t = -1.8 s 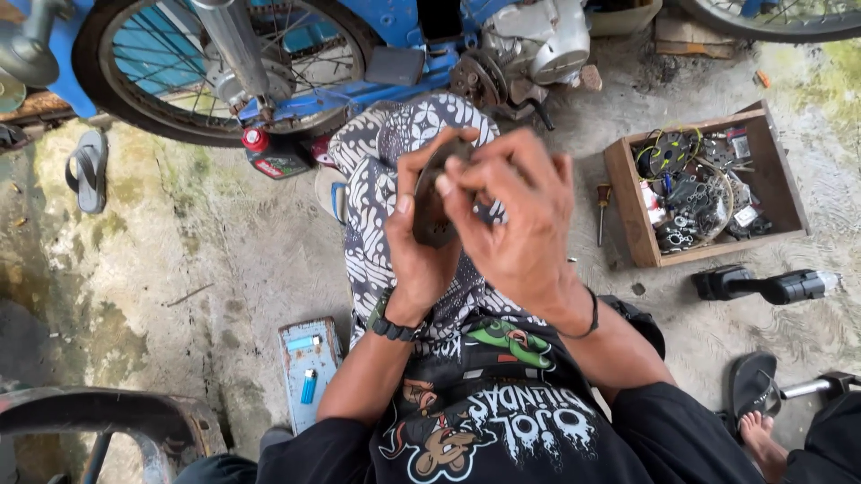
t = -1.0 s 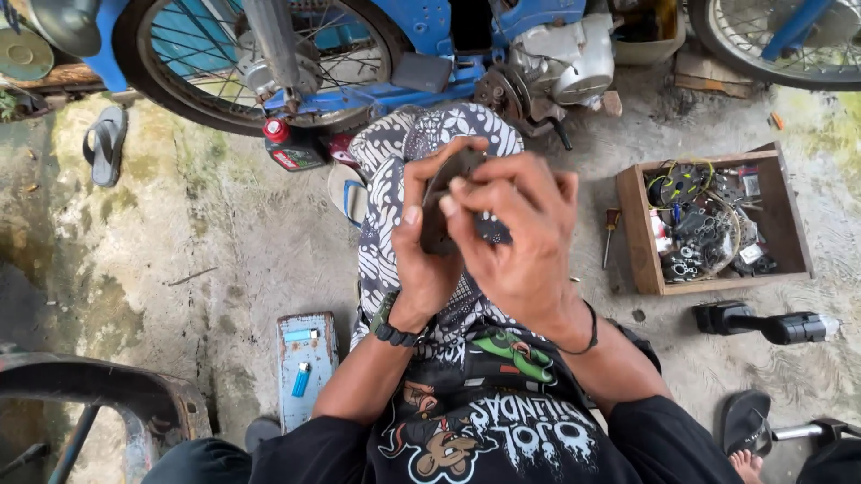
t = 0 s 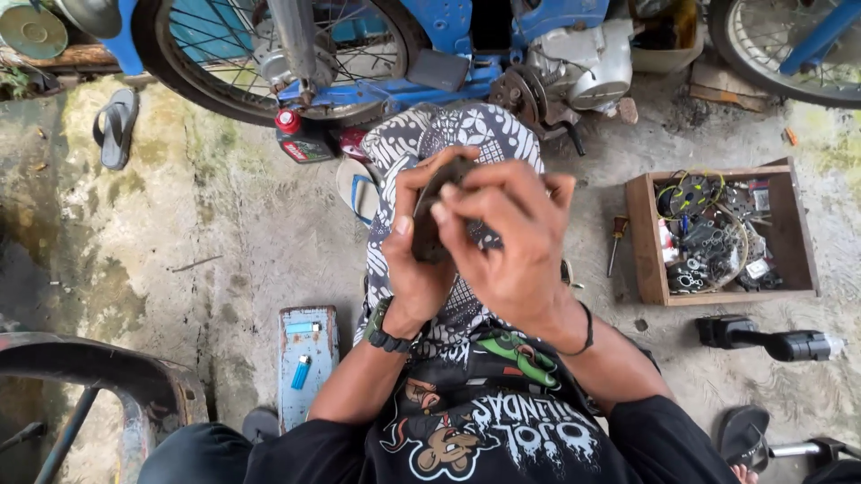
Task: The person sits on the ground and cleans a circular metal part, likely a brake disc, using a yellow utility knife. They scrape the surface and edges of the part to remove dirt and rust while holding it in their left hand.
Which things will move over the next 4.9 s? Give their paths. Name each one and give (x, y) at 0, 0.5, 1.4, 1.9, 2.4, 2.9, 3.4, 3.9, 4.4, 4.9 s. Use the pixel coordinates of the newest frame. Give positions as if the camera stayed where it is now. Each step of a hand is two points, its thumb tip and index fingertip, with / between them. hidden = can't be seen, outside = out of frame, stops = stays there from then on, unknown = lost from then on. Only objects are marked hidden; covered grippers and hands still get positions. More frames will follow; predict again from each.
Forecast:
round perforated metal disc: (439, 208) (408, 205) (385, 210) (396, 211) (410, 209) (422, 208) (427, 208) (429, 207) (441, 208) (445, 207)
yellow utility knife: hidden (459, 205) (442, 192) (445, 204) (454, 210) (462, 212) (473, 210) (471, 210) (481, 212) (489, 206)
left hand: (410, 228)/(448, 185) (371, 220)/(420, 182) (355, 230)/(391, 187) (360, 226)/(406, 189) (370, 223)/(420, 184) (381, 219)/(434, 180) (390, 223)/(437, 185) (389, 217)/(445, 175) (404, 211)/(462, 171) (412, 207)/(468, 169)
right hand: (435, 208)/(451, 210) (401, 211)/(411, 214) (381, 212)/(403, 209) (388, 215)/(407, 218) (394, 220)/(415, 222) (404, 215)/(417, 220) (409, 218)/(429, 217) (407, 224)/(428, 222) (421, 231)/(443, 228) (427, 221)/(453, 224)

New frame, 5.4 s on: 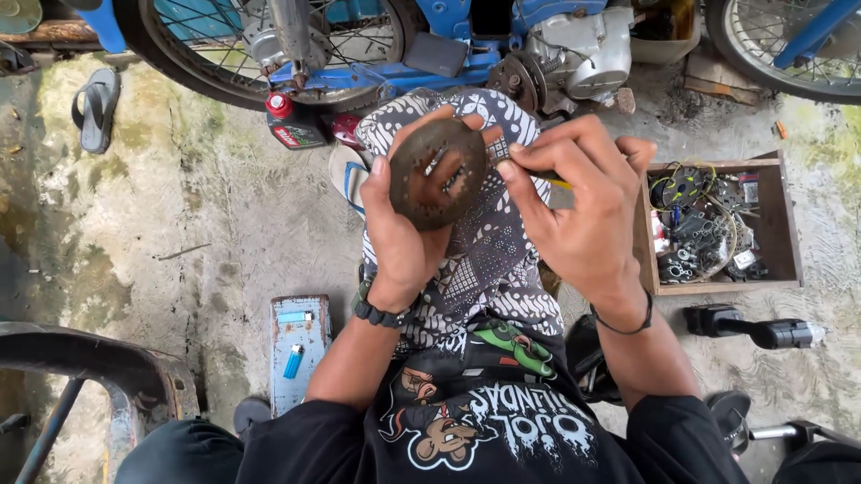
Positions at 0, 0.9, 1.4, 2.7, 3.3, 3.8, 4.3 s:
round perforated metal disc: (439, 173) (442, 147) (437, 147) (448, 152) (448, 155) stops
yellow utility knife: (549, 175) (535, 166) (530, 167) (540, 192) (544, 189) (538, 192) (533, 197)
left hand: (381, 158)/(450, 117) (402, 109)/(459, 94) (397, 108)/(451, 93) (397, 141)/(443, 109) (400, 148)/(441, 109) (398, 154)/(433, 116) (399, 158)/(431, 121)
right hand: (505, 160)/(517, 169) (480, 158)/(498, 177) (471, 164)/(494, 171) (478, 185)/(498, 190) (484, 176)/(503, 184) (478, 183)/(498, 189) (468, 191)/(491, 197)

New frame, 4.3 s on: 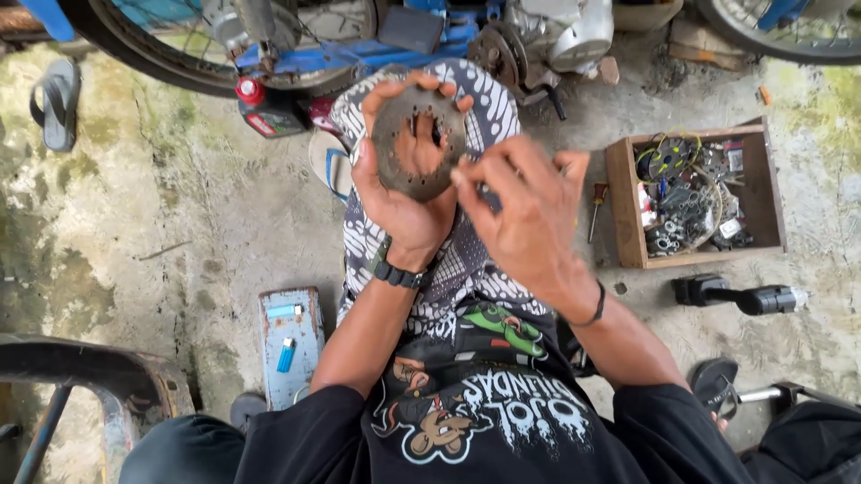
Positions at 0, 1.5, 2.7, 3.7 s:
round perforated metal disc: (418, 142) (401, 160) (397, 181) (394, 178)
yellow utility knife: (517, 176) (555, 118) (500, 212) (508, 192)
left hand: (370, 143)/(402, 101) (343, 166)/(374, 119) (343, 193)/(373, 144) (337, 206)/(359, 147)
right hand: (448, 174)/(473, 179) (516, 102)/(525, 104) (435, 224)/(455, 216) (447, 191)/(465, 194)

